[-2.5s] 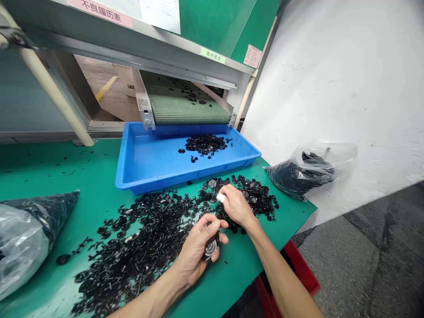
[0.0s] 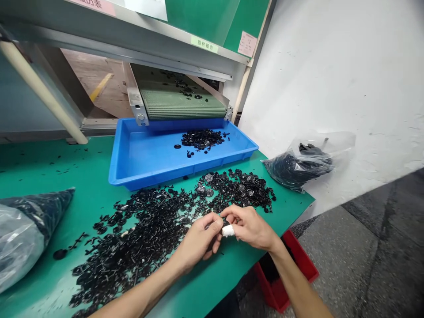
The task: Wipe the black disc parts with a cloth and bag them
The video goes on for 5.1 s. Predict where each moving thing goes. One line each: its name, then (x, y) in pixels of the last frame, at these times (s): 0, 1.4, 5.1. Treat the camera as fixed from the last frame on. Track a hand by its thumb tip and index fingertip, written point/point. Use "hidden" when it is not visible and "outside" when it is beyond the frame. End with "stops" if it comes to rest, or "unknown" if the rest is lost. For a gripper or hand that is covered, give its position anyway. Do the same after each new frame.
stack of black discs: (212, 240) (205, 245) (210, 248)
left hand: (226, 218)/(221, 233) (216, 216)/(216, 227) (221, 218)/(225, 235)
right hand: (229, 227)/(221, 225) (215, 192)/(214, 196) (225, 233)/(218, 231)

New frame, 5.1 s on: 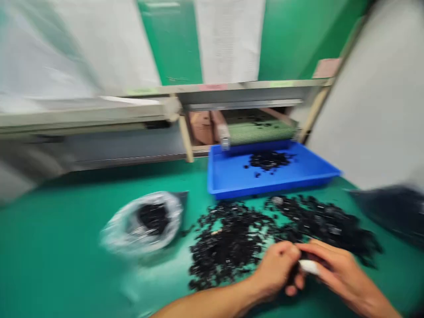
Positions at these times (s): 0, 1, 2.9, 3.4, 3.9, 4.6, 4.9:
stack of black discs: (293, 274) (284, 255) hidden hidden hidden hidden hidden
handful of black discs: hidden hidden hidden hidden hidden (298, 265) (307, 267)
left hand: (305, 246)/(310, 267) (289, 231)/(293, 238) outside (405, 141)/(393, 139) (299, 231)/(291, 227) (300, 258)/(299, 257) (306, 253)/(303, 265)
right hand: (310, 266)/(301, 259) (284, 204)/(275, 199) (282, 208)/(283, 204) (298, 208)/(290, 197) (291, 225)/(288, 219) (308, 271)/(301, 265) (315, 279)/(300, 262)

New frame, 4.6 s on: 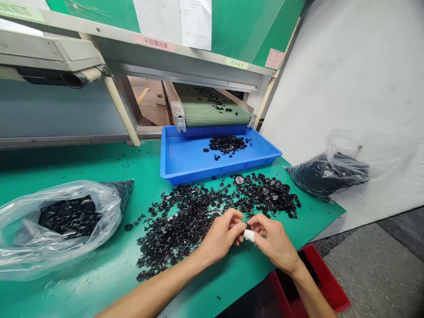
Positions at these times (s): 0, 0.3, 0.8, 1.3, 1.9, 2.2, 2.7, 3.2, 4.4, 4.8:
handful of black discs: (245, 230) (251, 229) (249, 228) hidden hidden hidden hidden (237, 212) (244, 219) (243, 219)
black ribbed disc: (239, 180) (239, 180) (239, 180) (239, 193) (239, 212) (241, 219) (240, 223) (237, 214) hidden hidden
left hand: (246, 224)/(246, 223) (251, 219)/(248, 229) (252, 221)/(250, 226) (243, 213)/(242, 225) (241, 210)/(241, 217) (245, 213)/(245, 224) (242, 213)/(239, 229) (236, 204)/(242, 210) (245, 211)/(243, 225) (244, 211)/(245, 219)
right hand: (252, 232)/(247, 229) (257, 236)/(246, 227) (258, 224)/(248, 222) (242, 182)/(235, 179) (249, 214)/(239, 209) (254, 223)/(244, 217) (247, 216)/(240, 219) (239, 180)/(232, 180) (249, 216)/(239, 215) (251, 201)/(245, 197)

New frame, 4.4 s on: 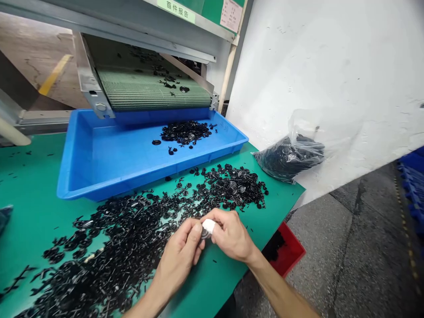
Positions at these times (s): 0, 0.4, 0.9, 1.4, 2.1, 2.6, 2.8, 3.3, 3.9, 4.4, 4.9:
handful of black discs: (205, 232) (201, 236) (197, 260) (191, 260) (196, 237) (197, 229) (199, 221) (201, 252) (205, 240) hidden hidden
left hand: (204, 223)/(204, 239) (202, 226)/(205, 234) (211, 237)/(208, 243) (207, 231)/(206, 237) (209, 228)/(207, 229) (209, 227)/(205, 229) (207, 221)/(205, 214) (211, 226)/(215, 241) (213, 219)/(216, 218) (207, 213)/(209, 213) (210, 219)/(210, 234)
right hand: (212, 226)/(200, 227) (216, 203)/(209, 199) (208, 192)/(197, 191) (213, 196)/(203, 195) (211, 223)/(201, 215) (210, 225)/(199, 222) (236, 202)/(226, 192) (229, 201)/(217, 196) (225, 195)/(218, 196) (225, 221)/(210, 219) (219, 228)/(208, 224)

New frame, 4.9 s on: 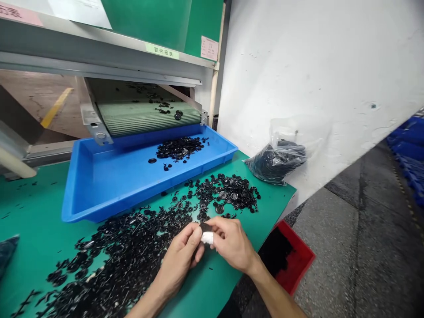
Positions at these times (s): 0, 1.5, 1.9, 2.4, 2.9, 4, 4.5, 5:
handful of black discs: hidden hidden hidden hidden hidden (199, 236) (190, 239) (196, 225)
left hand: (203, 227)/(204, 241) (202, 226)/(207, 243) (205, 227)/(210, 232) (206, 227)/(209, 223) (198, 220)/(200, 221) (198, 220)/(203, 225) (195, 219)/(200, 227) (201, 222)/(204, 232)
right hand: (213, 235)/(202, 232) (207, 197)/(204, 200) (214, 202)/(203, 200) (211, 207)/(201, 201) (213, 205)/(201, 199) (206, 224)/(199, 230) (218, 176)/(219, 175) (205, 219)/(193, 218)

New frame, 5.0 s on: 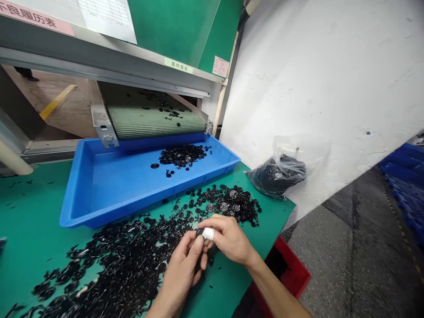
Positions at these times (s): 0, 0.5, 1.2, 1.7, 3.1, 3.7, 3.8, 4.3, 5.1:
handful of black discs: (200, 237) (199, 243) (198, 253) (192, 259) hidden (208, 248) (204, 252) (198, 257) (197, 255)
left hand: (206, 234)/(207, 245) (211, 243)/(208, 264) (202, 232)/(205, 246) (195, 231)/(200, 243) (213, 244)/(210, 265) (209, 236)/(210, 257) (208, 234)/(210, 252) (202, 232)/(207, 248) (209, 237)/(210, 243)
right hand: (208, 231)/(197, 229) (219, 249)/(211, 251) (230, 189)/(220, 189) (226, 190)/(219, 192) (218, 250)/(214, 259) (218, 223)/(210, 228) (224, 204)/(215, 205) (221, 195)/(216, 193) (211, 237)/(207, 233)

